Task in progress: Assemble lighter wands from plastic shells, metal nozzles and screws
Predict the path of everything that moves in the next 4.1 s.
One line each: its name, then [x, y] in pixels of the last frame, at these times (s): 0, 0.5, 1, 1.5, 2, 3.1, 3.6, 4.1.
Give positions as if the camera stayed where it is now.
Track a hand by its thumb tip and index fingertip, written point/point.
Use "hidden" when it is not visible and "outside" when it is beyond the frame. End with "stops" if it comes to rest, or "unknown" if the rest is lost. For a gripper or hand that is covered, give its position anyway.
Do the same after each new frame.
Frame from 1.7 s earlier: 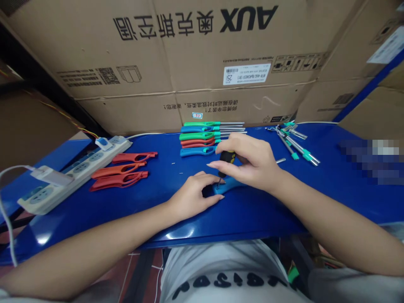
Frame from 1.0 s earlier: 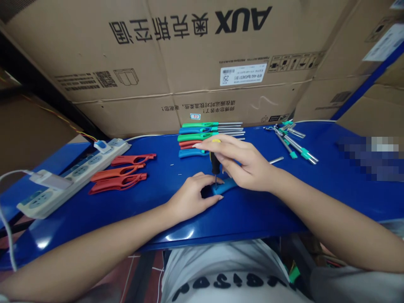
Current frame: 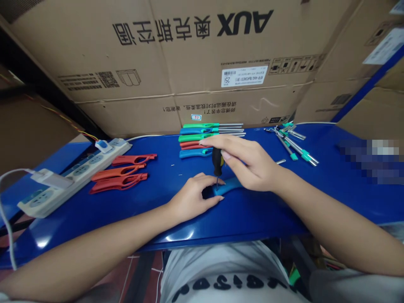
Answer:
black and yellow screwdriver: [217, 163] [216, 168] [213, 167] [219, 162] [219, 165] [279, 134] stops
blue lighter wand: [232, 183] [228, 186] [233, 195] [244, 192] [228, 192] [225, 168] [209, 149] [204, 150]
left hand: [222, 197]/[225, 187] [223, 197]/[225, 187] [221, 197]/[226, 188] [221, 196]/[223, 189] [221, 196]/[220, 187] [210, 173]/[220, 163] [197, 151]/[201, 145] [160, 153]/[158, 155]
right hand: [221, 158]/[202, 150] [218, 168]/[201, 158] [204, 175]/[201, 163] [219, 156]/[201, 153] [204, 177]/[203, 158] [275, 141]/[279, 134] [278, 141]/[279, 133] [275, 136]/[275, 130]

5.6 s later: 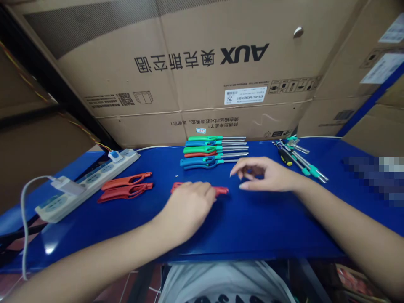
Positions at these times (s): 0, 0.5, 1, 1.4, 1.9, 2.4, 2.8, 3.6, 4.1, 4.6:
red plastic shell half: [216, 192] [224, 192] [224, 190] [230, 176] [223, 187] [221, 183] [222, 183] [223, 178] stops
red plastic shell half: [216, 189] [225, 189] [224, 186] [233, 181] [244, 197] [230, 201] [228, 201] [225, 194] stops
left hand: [213, 198]/[209, 200] [222, 199]/[226, 185] [218, 195]/[220, 180] [225, 208]/[226, 178] [212, 194]/[218, 174] [213, 188]/[216, 172] [220, 191]/[223, 185] [221, 201]/[222, 195] stops
right hand: [240, 189]/[231, 177] [241, 202]/[244, 196] [240, 193]/[243, 189] [248, 162]/[248, 164] [250, 192]/[259, 193] [239, 194]/[254, 194] [239, 185]/[243, 189] [296, 162]/[297, 158] [282, 160]/[289, 159] [283, 151]/[291, 156]

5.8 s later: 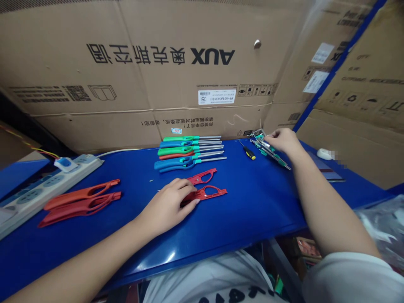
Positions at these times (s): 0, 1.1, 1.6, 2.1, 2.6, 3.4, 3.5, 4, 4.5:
metal nozzle with green tip and wires: hidden hidden hidden hidden [268, 143] [216, 177] [216, 179] [217, 185] [217, 188]

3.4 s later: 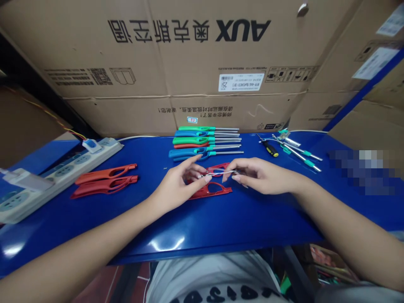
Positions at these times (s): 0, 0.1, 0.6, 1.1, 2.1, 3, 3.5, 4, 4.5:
metal nozzle with green tip and wires: [232, 172] [232, 173] [232, 180] [232, 183] [230, 191] [230, 189] [229, 187] [231, 186] [232, 186]
left hand: [211, 179]/[205, 157] [210, 177]/[208, 165] [210, 175]/[210, 173] [207, 183]/[207, 177] [202, 190]/[204, 188] [201, 188]/[204, 185] [199, 188]/[203, 185] [202, 187]/[206, 186] [201, 189]/[204, 190]
right hand: [233, 178]/[226, 179] [232, 180]/[223, 180] [230, 189]/[232, 183] [232, 190]/[233, 186] [232, 195]/[234, 197] [229, 193]/[233, 191] [224, 192]/[224, 191] stops

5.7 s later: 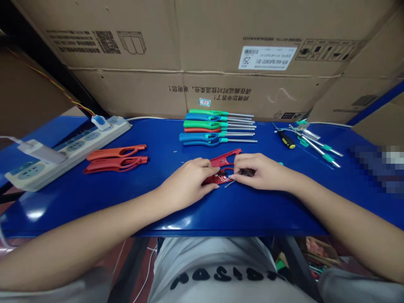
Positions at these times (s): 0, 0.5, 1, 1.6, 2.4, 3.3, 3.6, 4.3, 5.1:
red plastic shell half: [217, 178] [220, 184] [220, 185] [222, 185] [224, 184] [225, 183] [224, 177] [227, 176] [228, 176]
metal nozzle with green tip and wires: [247, 173] [255, 171] [269, 166] [258, 171] [257, 170] stops
left hand: [217, 185]/[220, 177] [226, 190]/[225, 181] [225, 189]/[226, 181] [226, 191]/[226, 182] [227, 190]/[228, 180] [223, 190]/[222, 179] [218, 183]/[224, 174] [217, 182]/[228, 181] [218, 183]/[226, 182]
right hand: [233, 179]/[240, 180] [232, 184]/[236, 183] [231, 186]/[233, 186] [234, 183]/[236, 184] [230, 182]/[234, 178] [230, 181]/[235, 179] [248, 180]/[246, 176] [252, 178]/[244, 176] [242, 177]/[248, 173]

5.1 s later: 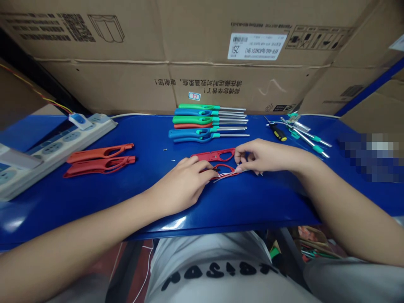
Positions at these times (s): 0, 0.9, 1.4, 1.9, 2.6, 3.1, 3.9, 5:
metal nozzle with green tip and wires: [246, 166] [240, 170] [239, 171] [238, 169] [238, 169] [237, 170] [237, 171] [247, 168]
right hand: [234, 172]/[240, 168] [231, 178]/[224, 175] [230, 179]/[225, 178] [232, 176]/[227, 178] [227, 175]/[230, 176] [229, 175]/[224, 178] [225, 177]/[223, 179] [224, 177]/[223, 179]

